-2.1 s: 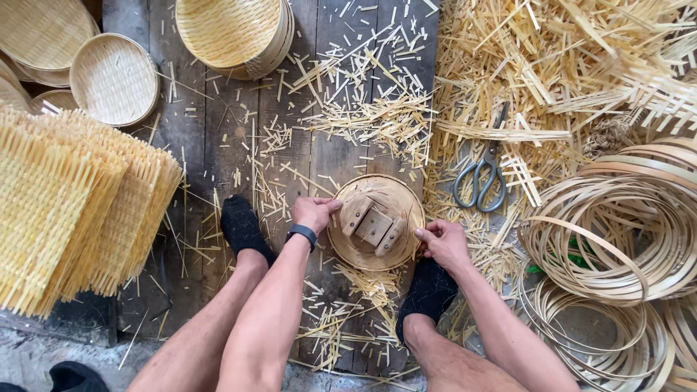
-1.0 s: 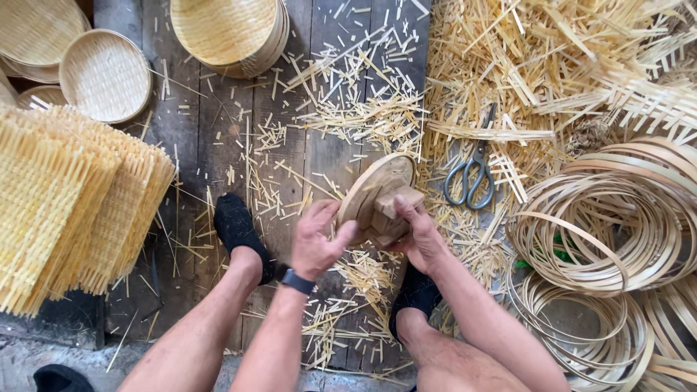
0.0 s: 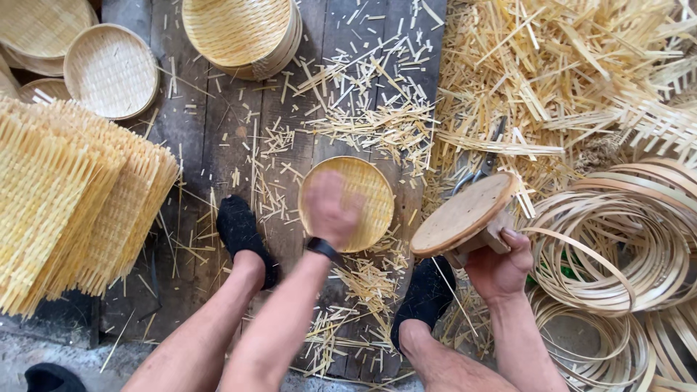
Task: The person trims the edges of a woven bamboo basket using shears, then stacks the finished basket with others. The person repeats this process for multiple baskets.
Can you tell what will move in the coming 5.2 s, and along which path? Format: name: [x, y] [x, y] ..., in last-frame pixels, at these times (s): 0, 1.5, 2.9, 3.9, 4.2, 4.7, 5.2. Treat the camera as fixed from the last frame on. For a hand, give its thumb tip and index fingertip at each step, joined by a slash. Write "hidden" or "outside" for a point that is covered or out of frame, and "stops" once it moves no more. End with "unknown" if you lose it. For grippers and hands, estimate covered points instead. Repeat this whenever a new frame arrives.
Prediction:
round wooden mold with handle: [468, 218] [387, 205] [370, 208] [370, 208] hidden hidden hidden
round woven bamboo basket: [347, 204] [392, 206] [219, 5] [230, 28] stops
woven bamboo mat (basket base): [41, 201] [41, 201] [41, 201] [19, 104] [372, 211] [374, 195] [373, 199]
thin bamboo hoop: [577, 267] [577, 267] [577, 267] [577, 267] [577, 267] [577, 267] [587, 285]
left hand: [358, 197]/[342, 182] [345, 190]/[350, 182] [235, 65]/[239, 53] [16, 205]/[8, 189] [374, 279]/[390, 256] [325, 206]/[318, 198] [304, 194]/[274, 176]
right hand: [504, 228]/[480, 202] [433, 201]/[410, 197] [416, 256]/[408, 255] [426, 243]/[417, 242] [442, 221]/[426, 218] [417, 218]/[423, 210] [626, 299]/[650, 286]

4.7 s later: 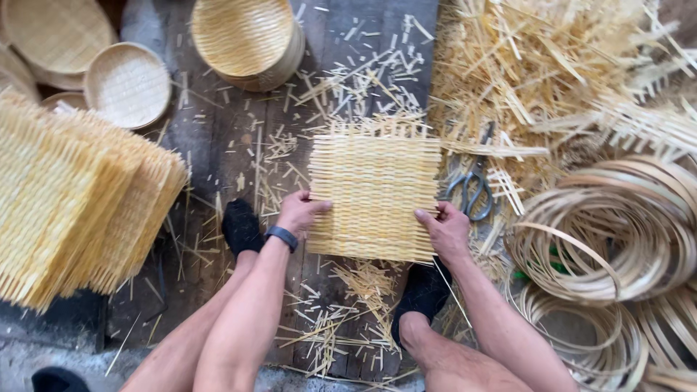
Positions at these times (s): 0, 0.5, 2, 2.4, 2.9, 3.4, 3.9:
thin bamboo hoop: [564, 261] [588, 274] [370, 194] [368, 232] [365, 204] [374, 202] [374, 206]
left hand: [328, 205]/[321, 198] [309, 188]/[280, 173] [382, 247]/[386, 248] [302, 193]/[324, 194] [302, 192]/[310, 194] [329, 201]/[322, 188] [331, 202]/[323, 201]
right hand: [416, 213]/[422, 207] [618, 280]/[639, 267] [423, 208]/[402, 198] [444, 179]/[419, 193] [418, 200]/[420, 192] [425, 207]/[428, 200] [424, 207]/[428, 201]

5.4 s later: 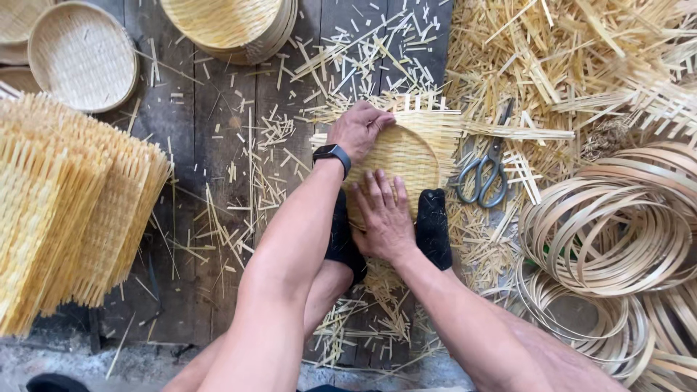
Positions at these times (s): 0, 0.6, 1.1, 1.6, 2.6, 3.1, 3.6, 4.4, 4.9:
round wooden mold with handle: hidden hidden hidden hidden [368, 231] [381, 216] stops
woven bamboo mat (basket base): [392, 169] [385, 171] [383, 182] [383, 179] [371, 226] [377, 213] [379, 214] [376, 213] [379, 208]
metal shears: [487, 167] [487, 167] [487, 167] [487, 167] [482, 179] [479, 259] [443, 208] [449, 197] [459, 198]
left hand: [391, 116]/[390, 117] [394, 110]/[381, 120] [394, 114]/[375, 132] [382, 112]/[364, 140] [333, 252]/[333, 218] [394, 248]/[385, 190] [392, 236]/[366, 180] [380, 241]/[397, 183] [393, 240]/[407, 207]
right hand: [356, 226]/[356, 182] [410, 118]/[409, 112] [423, 131]/[418, 160] [422, 132]/[415, 161] [464, 202]/[490, 192] [452, 273]/[462, 275] [458, 218]/[469, 212] [459, 195]/[473, 199] [464, 196]/[473, 191]

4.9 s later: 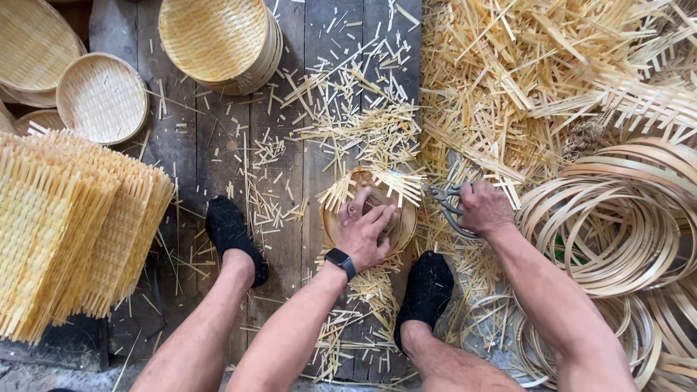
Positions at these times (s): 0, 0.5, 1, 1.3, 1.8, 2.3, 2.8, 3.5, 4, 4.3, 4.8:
round wooden mold with handle: [376, 216] [371, 223] [373, 229] [371, 225] [369, 227] [356, 227] [362, 227] [364, 232] [364, 234] [369, 231] [383, 234]
woven bamboo mat (basket base): [370, 212] [367, 224] [368, 232] [367, 226] [366, 229] [356, 227] [361, 227] [360, 231] [361, 233] [369, 231] [383, 233]
metal shears: [449, 201] [436, 203] [433, 210] [416, 203] [422, 210] [428, 207] [436, 215] [418, 201] [425, 204] [496, 166] [481, 170]
left hand: [385, 243]/[395, 210] [370, 253]/[393, 228] [371, 261]/[398, 239] [387, 244]/[345, 198] [371, 255]/[362, 196] [380, 254]/[360, 200] [373, 256]/[388, 221] [374, 257]/[375, 206] [364, 265]/[387, 220] [368, 191]/[353, 176] [395, 192]/[387, 190]
right hand: [455, 200]/[465, 195] [446, 214]/[465, 192] [444, 210]/[451, 198] [430, 220]/[456, 226] [435, 215]/[445, 214] [442, 206]/[453, 206] [437, 210]/[457, 204] [439, 208]/[458, 215] [441, 211]/[451, 215] [466, 188]/[487, 198] [416, 221]/[423, 223]

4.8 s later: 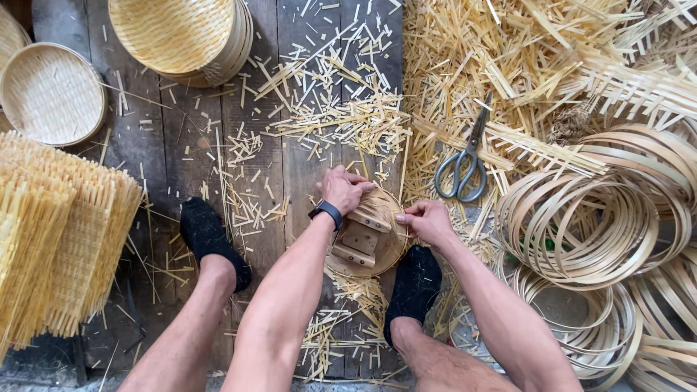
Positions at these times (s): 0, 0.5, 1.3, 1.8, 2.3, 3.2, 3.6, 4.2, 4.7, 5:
round wooden mold with handle: [364, 230] [355, 236] [351, 212] [377, 224] [411, 226] [447, 223] [441, 221] [366, 203] [365, 206] hidden
woven bamboo mat (basket base): [364, 230] [354, 238] [350, 214] [364, 218] [325, 211] outside [151, 9] [152, 18] stops
square woven bamboo mat: [22, 250] [22, 250] [22, 250] [22, 250] [22, 250] [22, 250] [22, 250] outside outside [338, 203]
left hand: [375, 186]/[366, 183] [314, 225]/[308, 221] [322, 237]/[330, 239] [356, 241]/[349, 213] [278, 186]/[293, 202] [189, 63]/[197, 53] [197, 69]/[200, 55] [15, 285]/outside outside [312, 290]/[321, 269]
right hand: [398, 216]/[405, 217] [399, 236]/[400, 230] [387, 234]/[386, 234] [371, 236]/[379, 206] [430, 250]/[420, 213] [470, 240]/[466, 209] [464, 236]/[461, 207] [402, 209]/[398, 194] [395, 231]/[399, 232] [416, 219]/[392, 215]

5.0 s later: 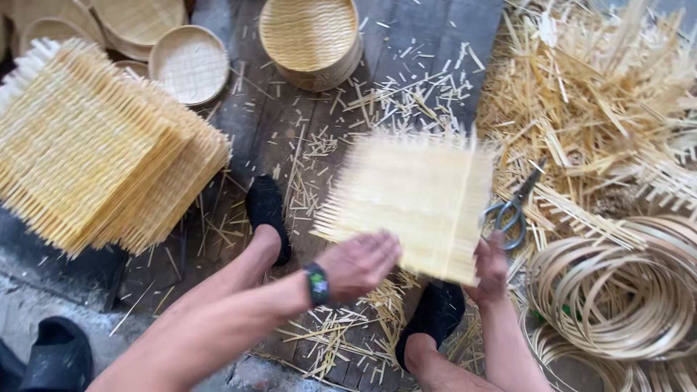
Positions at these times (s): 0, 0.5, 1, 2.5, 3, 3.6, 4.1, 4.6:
thin bamboo hoop: hidden hidden [650, 303] [518, 344] [481, 345] [439, 249] [443, 245] [462, 266]
left hand: [388, 259]/[402, 242] [360, 205]/[354, 196] [370, 193]/[350, 178] [484, 264]/[508, 273] [417, 185]/[429, 246] [388, 182]/[395, 205] [393, 188]/[393, 207] [440, 210]/[450, 228]
right hand: [483, 234]/[457, 228] [437, 226]/[452, 219] [636, 299]/[673, 314] [522, 298]/[534, 280] [437, 255]/[435, 243] [524, 218]/[501, 236] [532, 214]/[506, 242] [522, 215]/[506, 246]

